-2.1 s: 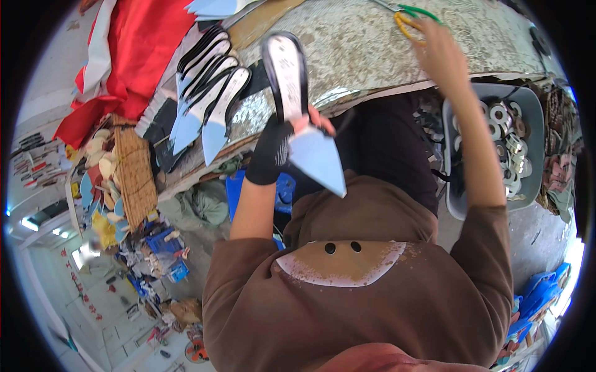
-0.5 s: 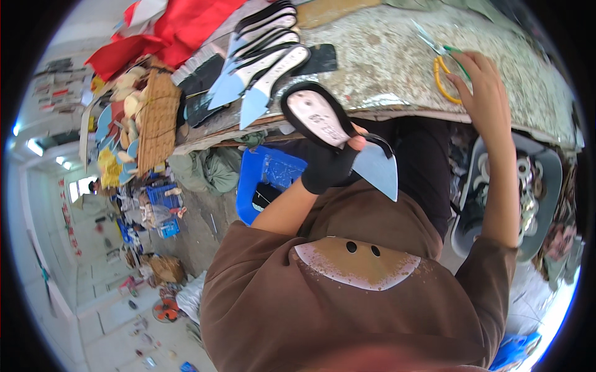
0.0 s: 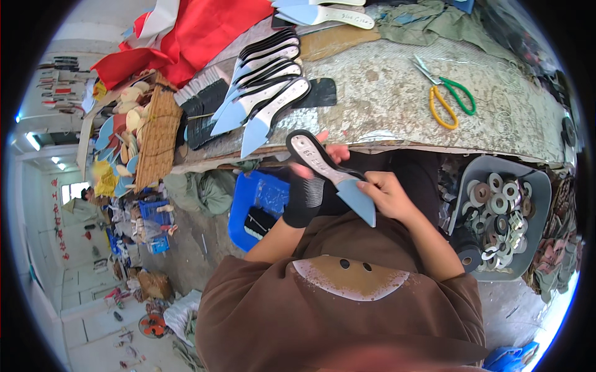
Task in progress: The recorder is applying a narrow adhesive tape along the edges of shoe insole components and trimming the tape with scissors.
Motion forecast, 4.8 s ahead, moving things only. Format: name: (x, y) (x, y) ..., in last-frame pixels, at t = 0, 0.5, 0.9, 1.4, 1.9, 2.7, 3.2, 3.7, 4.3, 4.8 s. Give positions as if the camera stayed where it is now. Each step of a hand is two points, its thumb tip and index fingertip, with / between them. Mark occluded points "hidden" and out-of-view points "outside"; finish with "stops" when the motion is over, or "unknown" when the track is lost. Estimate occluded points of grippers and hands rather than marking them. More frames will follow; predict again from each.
green and yellow scissors: (443, 91) (443, 91) (443, 91) (443, 91) (443, 91) (443, 91) (443, 91) (444, 89) (440, 88) (408, 196)
white insole with blue toe: (332, 173) (297, 92) (271, 106) (270, 90) (264, 99) stops
black adhesive tape strip: hidden hidden (571, 158) (566, 157) (544, 199) (441, 227) (405, 186) (377, 188) (379, 198) (357, 150)
left hand: (308, 159)/(332, 157) (319, 105)/(292, 72) (273, 108)/(261, 91) (282, 80)/(265, 61) (415, 221)/(432, 174) (323, 203)/(324, 196) (316, 137)/(322, 136) (367, 149)/(370, 145) (368, 159)/(370, 161) (357, 150)/(358, 152)
right hand: (356, 187)/(371, 196) (417, 174)/(421, 181) (524, 165)/(521, 172) (560, 164)/(556, 168) (456, 212)/(449, 214) (551, 261)/(545, 250) (479, 157)/(484, 159) (459, 105)/(458, 82) (453, 106)/(451, 87) (403, 218)/(406, 182)

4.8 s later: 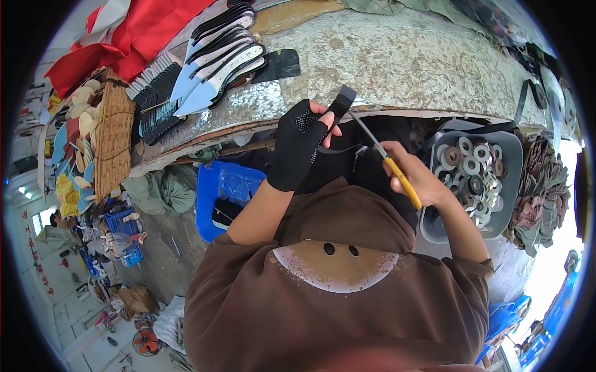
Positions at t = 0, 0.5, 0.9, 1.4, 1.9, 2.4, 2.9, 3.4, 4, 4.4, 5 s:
green and yellow scissors: (386, 161) (387, 160) (432, 53) stops
white insole with blue toe: outside outside outside outside (292, 4) (310, 32) (329, 70) (334, 72) (334, 68) (351, 78) (371, 95)
black adhesive tape strip: (341, 104) (357, 151) (388, 125) (380, 76) (381, 84) (375, 114) (382, 87) (380, 81) (330, 48) (356, 58) (401, 78)
left hand: (330, 115)/(331, 117) (347, 130)/(345, 133) (355, 111)/(352, 108) outside (272, 5)/(275, 0) (310, 77)/(311, 63) (307, 68)/(309, 45) (312, 74)/(317, 66) (329, 59)/(331, 57) (345, 74)/(352, 70) (369, 91)/(361, 84)
right hand: (385, 183)/(382, 146) (381, 180)/(382, 154) (407, 78)/(406, 62) (365, 77)/(366, 85) (370, 75)/(367, 80) (319, 67)/(313, 64) (327, 56)/(320, 50) (332, 57)/(336, 55) (345, 66)/(350, 62) (361, 72)/(369, 68) (387, 85)/(400, 83)

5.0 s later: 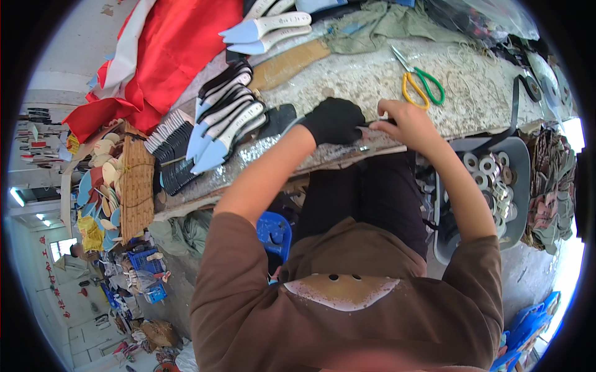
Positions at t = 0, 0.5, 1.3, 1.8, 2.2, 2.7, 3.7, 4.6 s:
green and yellow scissors: (416, 80) (416, 80) (416, 80) (416, 80) (416, 80) (416, 80) (394, 173) (378, 164)
white insole with blue toe: (365, 135) (309, 190) (331, 194) (336, 179) (318, 205) (346, 175) (280, 158) (275, 198)
black adhesive tape strip: (380, 123) (358, 157) (414, 176) (423, 184) (418, 192) (416, 174) (338, 159) (369, 161)
left hand: (361, 133)/(353, 127) (321, 183)/(313, 175) (323, 154)/(330, 159) (352, 182)/(349, 169) (337, 192)/(331, 182) (345, 194)/(352, 171) (288, 156)/(297, 156) (290, 187)/(286, 177)
right hand: (375, 125)/(387, 120) (384, 154)/(387, 151) (333, 181)/(343, 176) (355, 184)/(356, 175) (358, 190)/(356, 179) (355, 189)/(358, 179) (384, 180)/(387, 142) (369, 174)/(373, 153)

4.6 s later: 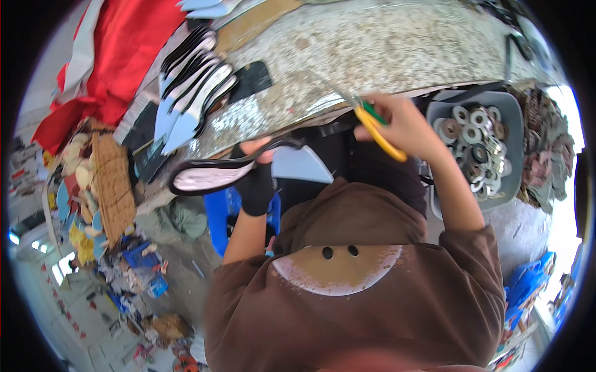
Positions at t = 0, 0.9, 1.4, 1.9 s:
green and yellow scissors: (368, 119) (380, 36) stops
white insole with blue toe: (256, 166) (281, 157) (192, 134) (193, 130)
left hand: (272, 150)/(266, 141) (219, 155)/(256, 138) (237, 100)/(210, 84) (237, 93)/(206, 80)
right hand: (361, 129)/(363, 106) (308, 163)/(325, 163) (543, 273)/(535, 259) (545, 217)/(550, 215)

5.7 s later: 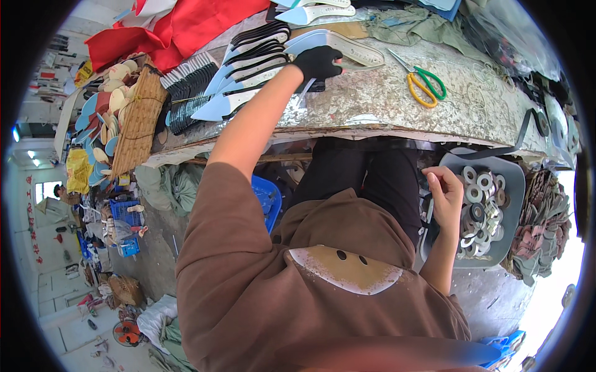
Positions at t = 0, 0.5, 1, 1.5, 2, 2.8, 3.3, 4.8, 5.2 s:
white insole with blue toe: (343, 65) (362, 78) (340, 108) (338, 99) (343, 98) (353, 96) (358, 102) (352, 160) (306, 143)
black adhesive tape strip: (414, 145) (414, 145) (414, 145) (406, 143) (451, 154) (358, 83) (395, 112) (384, 153) (415, 146)
left hand: (343, 72)/(335, 65) (354, 91)/(353, 85) (335, 101)/(334, 87) (325, 91)/(321, 86) (327, 95)/(327, 84) (340, 93)/(341, 76) (340, 91)/(339, 88) (355, 170)/(347, 155) (292, 116)/(294, 111)
right hand: (428, 174)/(426, 173) (374, 55)/(379, 45) (368, 40)/(369, 31) (342, 149)/(349, 144) (328, 98)/(327, 91) (353, 86)/(351, 79) (370, 94)/(377, 97) (413, 149)/(422, 154) (324, 137)/(331, 135)

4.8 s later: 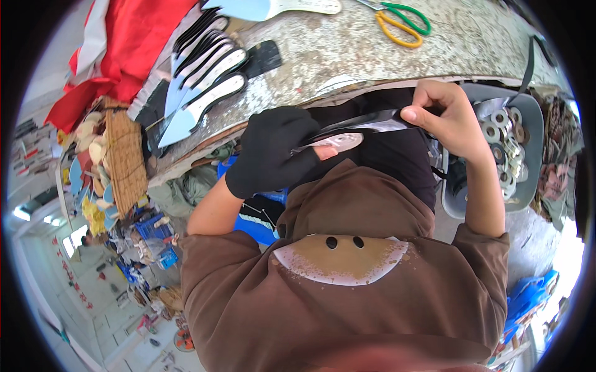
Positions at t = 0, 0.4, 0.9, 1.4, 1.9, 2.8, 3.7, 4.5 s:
green and yellow scissors: (399, 20) (399, 20) (399, 20) (399, 20) (399, 20) (399, 22) (345, 142) (414, 23)
white insole with blue toe: (326, 145) (257, 151) (296, 146) (309, 130) (312, 125) (249, 142) (329, 173) (291, 123)
black adhesive tape strip: (368, 123) (400, 118) (417, 102) (442, 98) (449, 108) (386, 133) (408, 124) (429, 112)
left hand: (333, 157)/(320, 140) (230, 128)/(237, 115) (277, 103)/(288, 105) (330, 131)/(329, 119) (327, 125)/(310, 107) (242, 152)/(270, 145) (312, 135)/(314, 128) (310, 121)/(304, 108)
right hand: (401, 113)/(416, 115) (274, 138)/(281, 134) (303, 132)/(316, 125) (342, 125)/(343, 116) (339, 127)/(353, 127) (408, 30)/(412, 19) (336, 170)/(347, 132) (330, 125)/(351, 131)

